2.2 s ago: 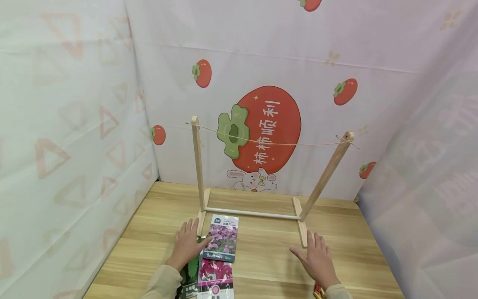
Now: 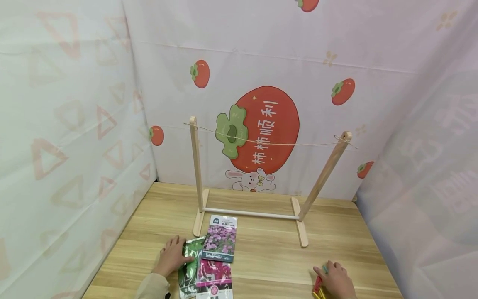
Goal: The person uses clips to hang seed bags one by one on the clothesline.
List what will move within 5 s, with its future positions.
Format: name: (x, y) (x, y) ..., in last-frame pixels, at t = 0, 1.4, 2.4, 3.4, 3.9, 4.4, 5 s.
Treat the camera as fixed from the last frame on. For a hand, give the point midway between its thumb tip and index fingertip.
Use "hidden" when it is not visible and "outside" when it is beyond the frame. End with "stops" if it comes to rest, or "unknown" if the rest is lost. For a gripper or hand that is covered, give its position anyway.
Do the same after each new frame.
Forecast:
green leaf seed packet: (191, 267) (190, 268) (189, 264) (183, 256) (179, 254) (180, 248) (183, 240)
light blue clip: (325, 269) (322, 265) (322, 264) (320, 259) (317, 253) (317, 247) (315, 240)
left hand: (189, 251) (183, 251) (177, 246) (171, 236) (163, 235) (162, 230) (164, 221)
right hand: (323, 268) (320, 272) (319, 271) (317, 262) (316, 256) (315, 248) (315, 241)

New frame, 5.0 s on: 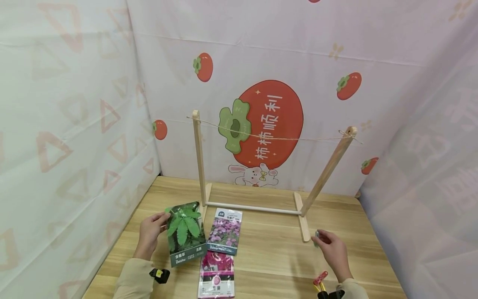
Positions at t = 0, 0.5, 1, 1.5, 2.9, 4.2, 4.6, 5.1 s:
green leaf seed packet: (186, 233) (189, 225) (193, 215) (195, 208) (209, 191) (222, 168) (223, 165) (221, 160)
light blue clip: (317, 236) (315, 231) (314, 222) (313, 210) (310, 185) (290, 156) (285, 146) (266, 130)
left hand: (167, 215) (170, 206) (175, 195) (177, 188) (192, 169) (204, 146) (207, 143) (206, 136)
right hand: (317, 237) (316, 231) (314, 221) (314, 209) (311, 182) (294, 154) (288, 141) (269, 124)

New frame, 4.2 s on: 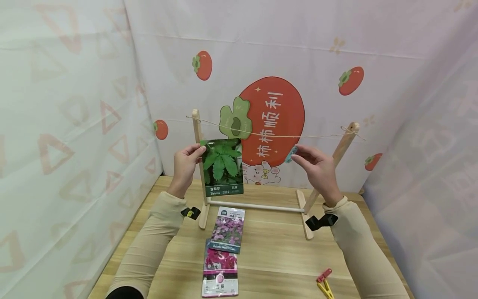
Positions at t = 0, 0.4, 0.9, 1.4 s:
green leaf seed packet: (223, 167) (224, 164) (222, 159) (223, 156)
light blue clip: (291, 154) (286, 144) (266, 128) (244, 119)
left hand: (205, 146) (207, 142) (206, 136) (208, 134)
right hand: (295, 152) (289, 139) (269, 122) (248, 110)

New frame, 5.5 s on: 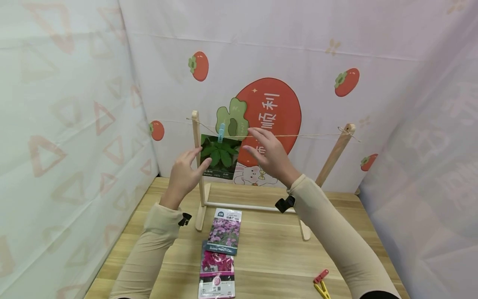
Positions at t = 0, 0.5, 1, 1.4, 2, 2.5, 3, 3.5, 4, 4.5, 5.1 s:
left hand: (206, 154) (207, 165) (208, 177) (210, 185) (215, 197) (218, 204) (221, 209) (221, 217) (221, 221) (222, 228) (222, 236)
right hand: (245, 139) (258, 159) (279, 170) (292, 179) (298, 199) (306, 216) (311, 232) (315, 248) (316, 263) (319, 280) (325, 279)

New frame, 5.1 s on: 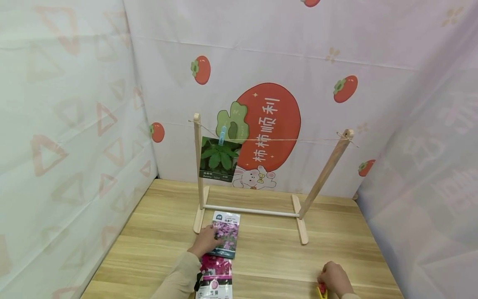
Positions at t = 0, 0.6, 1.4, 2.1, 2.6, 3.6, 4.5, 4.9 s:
purple flower seed packet with teal band: (223, 235) (221, 237) (224, 239) (225, 240) (225, 240) (228, 238) (232, 229) (233, 228)
red clip: (322, 287) (319, 282) (318, 281) hidden hidden (322, 262) (319, 253) (317, 251)
left hand: (220, 239) (216, 244) (217, 234) (215, 234) (216, 232) (220, 229) (221, 221) (221, 220)
right hand: (322, 283) (318, 275) (317, 279) (318, 280) (317, 279) (318, 267) (317, 256) (317, 253)

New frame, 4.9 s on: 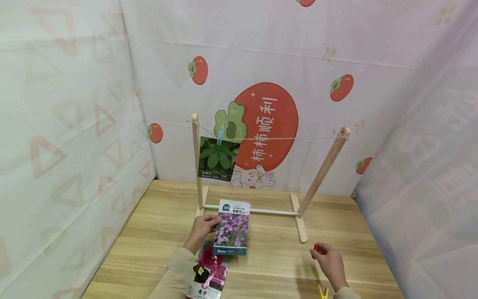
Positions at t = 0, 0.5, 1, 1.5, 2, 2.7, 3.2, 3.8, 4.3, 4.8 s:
purple flower seed packet with teal band: (232, 227) (232, 225) (233, 223) (235, 219) (236, 216) (238, 210) (240, 204) (244, 194) (247, 187) (250, 183)
red clip: (316, 248) (315, 244) (313, 239) (313, 232) (311, 225) (307, 213) (304, 204) (299, 190) (305, 175) (307, 162)
left hand: (221, 220) (220, 218) (221, 217) (222, 212) (222, 209) (223, 203) (225, 197) (229, 187) (233, 179) (235, 175)
right hand: (315, 250) (314, 245) (314, 239) (313, 231) (311, 225) (306, 212) (305, 201) (300, 188) (308, 173) (310, 160)

